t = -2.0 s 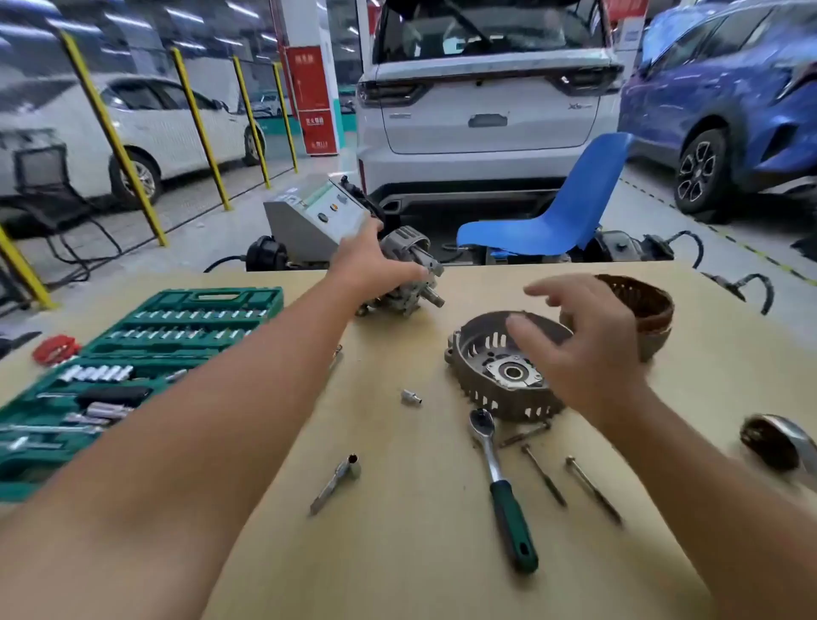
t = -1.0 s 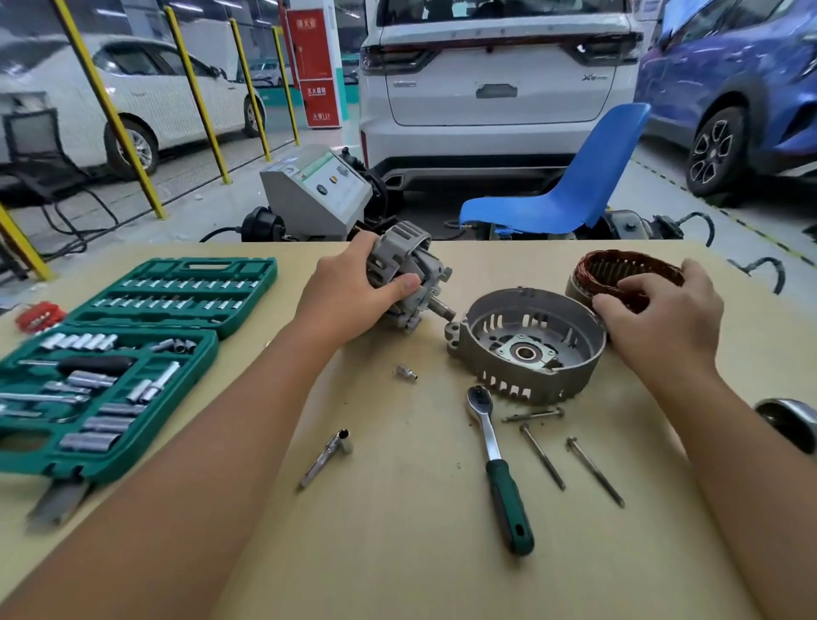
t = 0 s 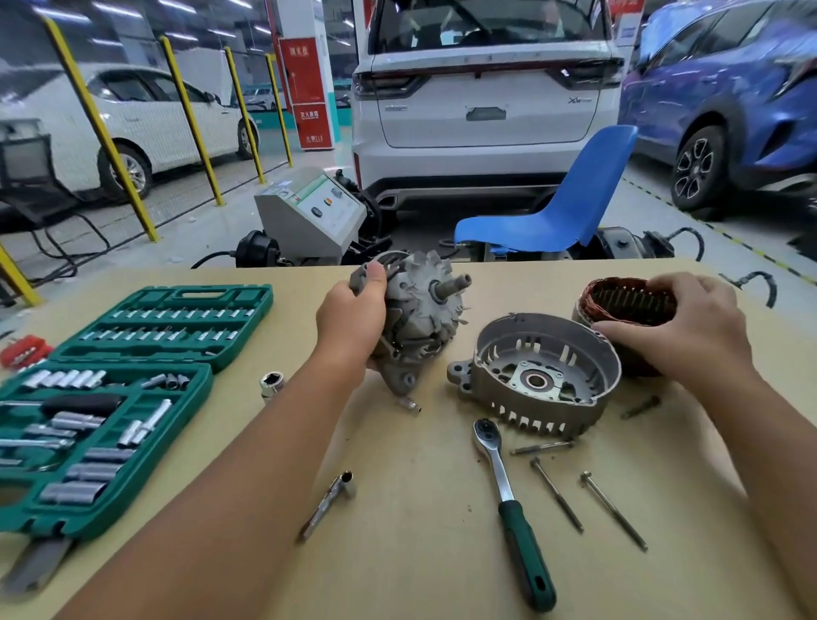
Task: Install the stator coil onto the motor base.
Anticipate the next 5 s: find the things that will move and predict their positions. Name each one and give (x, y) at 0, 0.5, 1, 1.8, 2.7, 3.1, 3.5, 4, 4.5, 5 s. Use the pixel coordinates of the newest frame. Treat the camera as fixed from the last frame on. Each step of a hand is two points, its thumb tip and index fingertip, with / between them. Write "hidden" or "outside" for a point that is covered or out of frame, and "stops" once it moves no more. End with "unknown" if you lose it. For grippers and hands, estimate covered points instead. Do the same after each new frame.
silver motor base with rotor: (411, 314) (399, 322) (390, 325) (378, 343) (389, 350) (394, 342) (386, 337) (387, 350) stops
copper-wound stator coil ring: (627, 320) (619, 302) (401, 228) (363, 271) (393, 277) (392, 255) (404, 252) (388, 271) (392, 276) (404, 282)
left hand: (373, 258)/(380, 290) (342, 287)/(335, 334) (313, 284)/(335, 311) (344, 296)/(347, 308) (381, 329)/(332, 254) (361, 342)/(378, 308) (350, 321)/(354, 278) (399, 347)/(378, 214) (400, 344)/(384, 224) (369, 331)/(343, 206)
right hand: (592, 326)/(644, 289) (586, 292)/(628, 250) (422, 198)/(501, 118) (380, 249)/(444, 165) (379, 289)/(415, 206) (376, 277)/(413, 186) (393, 282)/(429, 182) (385, 322)/(392, 221) (392, 331)/(394, 231) (443, 341)/(429, 206)

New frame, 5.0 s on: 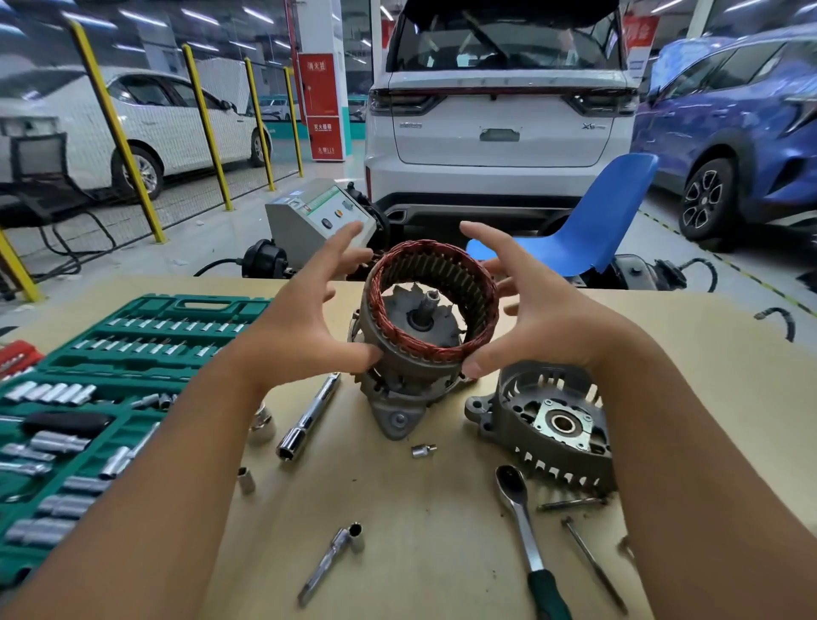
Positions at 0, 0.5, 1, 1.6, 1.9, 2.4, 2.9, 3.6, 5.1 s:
left hand: (387, 361)/(366, 223) (430, 375)/(414, 252) (430, 370)/(410, 247) (421, 379)/(408, 259) (421, 379)/(408, 259) (423, 379)/(414, 261) (420, 360)/(368, 227) (432, 381)/(401, 249) (425, 385)/(404, 253)
right hand: (469, 376)/(459, 228) (447, 362)/(453, 236) (443, 356)/(450, 237) (440, 365)/(444, 241) (438, 366)/(442, 240) (440, 364)/(445, 252) (482, 362)/(470, 235) (445, 374)/(438, 241) (443, 383)/(433, 246)

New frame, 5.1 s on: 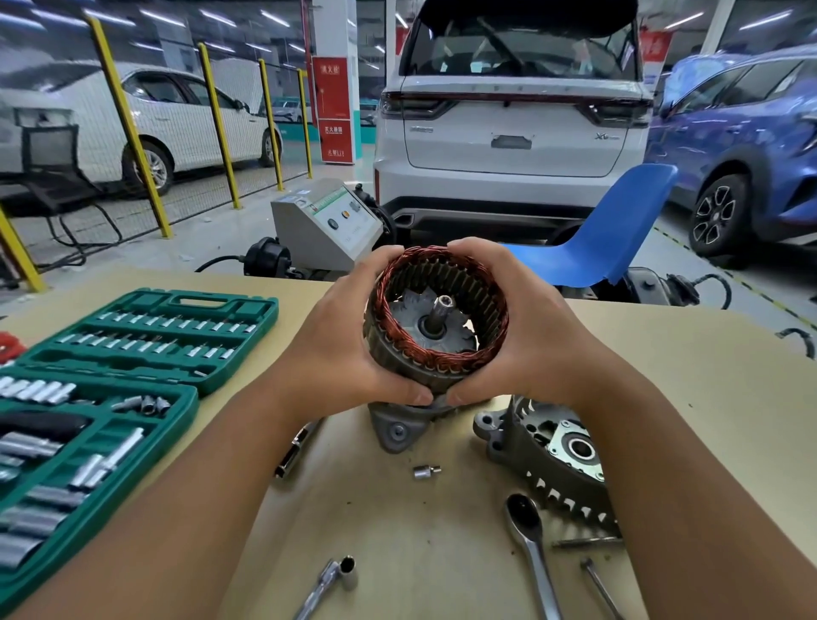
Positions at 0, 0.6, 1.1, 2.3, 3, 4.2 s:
copper-wound stator coil ring: (437, 317) (447, 302) (439, 316) (440, 314) (470, 237) (444, 312)
left hand: (431, 401)/(414, 254) (441, 382)/(425, 246) (435, 396)/(421, 255) (425, 387)/(414, 261) (460, 326)/(406, 167) (412, 266)/(363, 325)
right hand: (451, 399)/(446, 248) (455, 384)/(462, 232) (442, 395)/(447, 248) (439, 388)/(455, 245) (478, 297)/(532, 135) (497, 307)/(474, 305)

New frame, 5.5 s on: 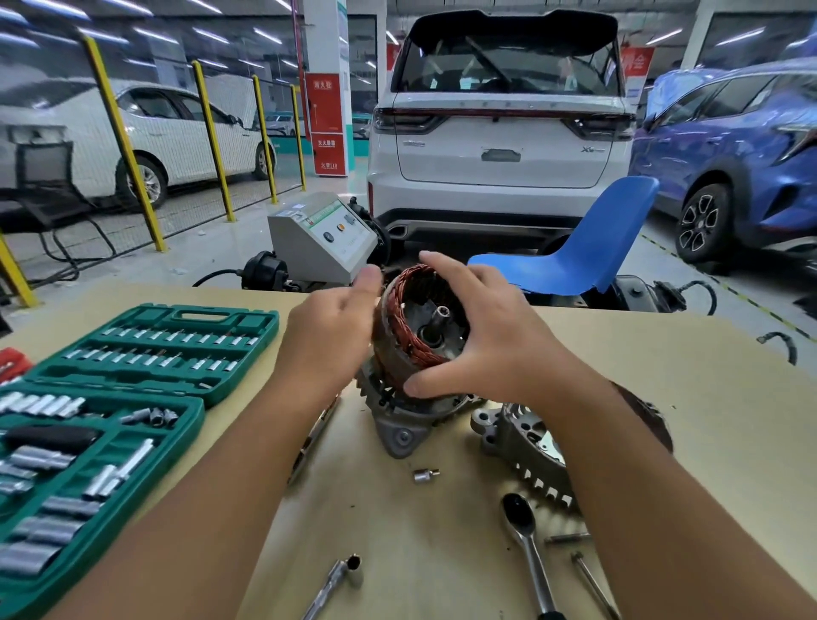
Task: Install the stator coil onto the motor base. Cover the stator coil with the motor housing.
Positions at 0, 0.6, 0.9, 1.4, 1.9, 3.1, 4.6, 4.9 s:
silver motor base with rotor: (411, 401) (420, 369) (429, 385) (419, 400) (418, 411) (395, 444) (443, 451) (454, 501)
copper-wound stator coil ring: (421, 322) (512, 250) (758, 341) (800, 449) (467, 320) (344, 374) (458, 470) (458, 470)
slotted silver motor housing: (539, 450) (539, 450) (539, 450) (539, 450) (539, 450) (539, 450) (683, 381) (686, 303)
left hand: (371, 262)/(369, 326) (368, 331)/(383, 367) (374, 332)/(383, 365) (376, 382)/(398, 381) (374, 362)/(397, 383) (347, 361)/(385, 382) (373, 342)/(400, 390) (371, 311)/(377, 296)
right hand: (405, 387)/(422, 250) (492, 263)/(564, 168) (734, 327)/outside (767, 466)/outside (461, 354)/(537, 228) (355, 419)/(391, 299) (785, 350)/(770, 387) (814, 267)/(703, 237)

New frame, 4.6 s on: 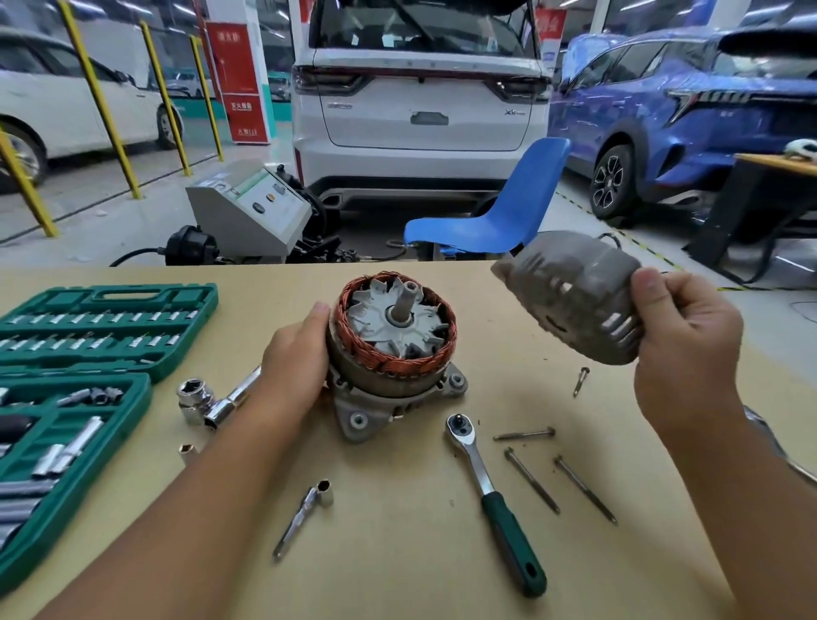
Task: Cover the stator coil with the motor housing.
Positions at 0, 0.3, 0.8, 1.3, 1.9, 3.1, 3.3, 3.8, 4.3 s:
slotted silver motor housing: (577, 297) (569, 234) (430, 277) (398, 298) (398, 310) (396, 310) (400, 313) (394, 310) (401, 314)
left hand: (320, 297)/(350, 342) (315, 260)/(320, 248) (418, 273)/(392, 273) (366, 275)/(346, 337) (368, 286)/(326, 354) (356, 340)/(316, 238) (313, 296)/(290, 237) (327, 311)/(341, 272) (334, 284)/(347, 271)
right hand: (647, 266)/(638, 296) (660, 197)/(589, 179) (493, 228)/(447, 248) (445, 260)/(438, 288) (440, 279)/(435, 311) (435, 298)/(431, 251) (487, 259)/(482, 295) (449, 303)/(460, 289) (459, 307)/(467, 278)

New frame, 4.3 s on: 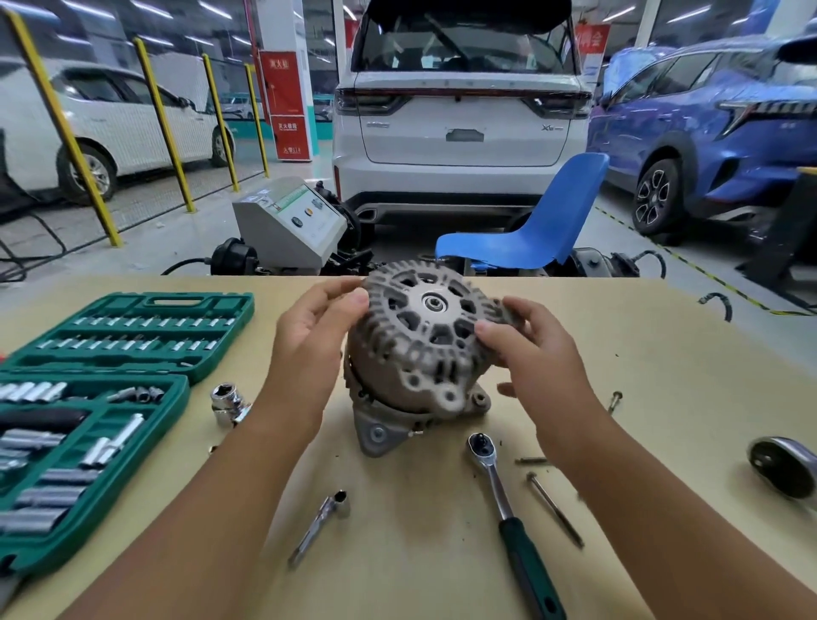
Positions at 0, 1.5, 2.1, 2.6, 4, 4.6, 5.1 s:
silver motor base with rotor: (401, 421) (415, 416) (399, 384) (405, 385) (419, 268) (466, 300) (466, 314)
copper-wound stator coil ring: (393, 392) (418, 394) (402, 360) (409, 379) (424, 276) (453, 312) (450, 318)
slotted silver motor housing: (425, 329) (429, 326) (408, 300) (414, 310) (429, 339) (408, 334) (407, 326)
left hand: (360, 297)/(373, 285) (399, 288)/(399, 310) (384, 281)/(388, 318) (385, 302)/(396, 313) (424, 358)/(410, 268) (406, 339)/(384, 298) (368, 313)/(380, 302)
right hand: (482, 324)/(492, 295) (455, 298)/(433, 320) (431, 279)/(412, 310) (438, 283)/(414, 297) (451, 359)/(441, 258) (492, 296)/(469, 293) (496, 301)/(476, 295)

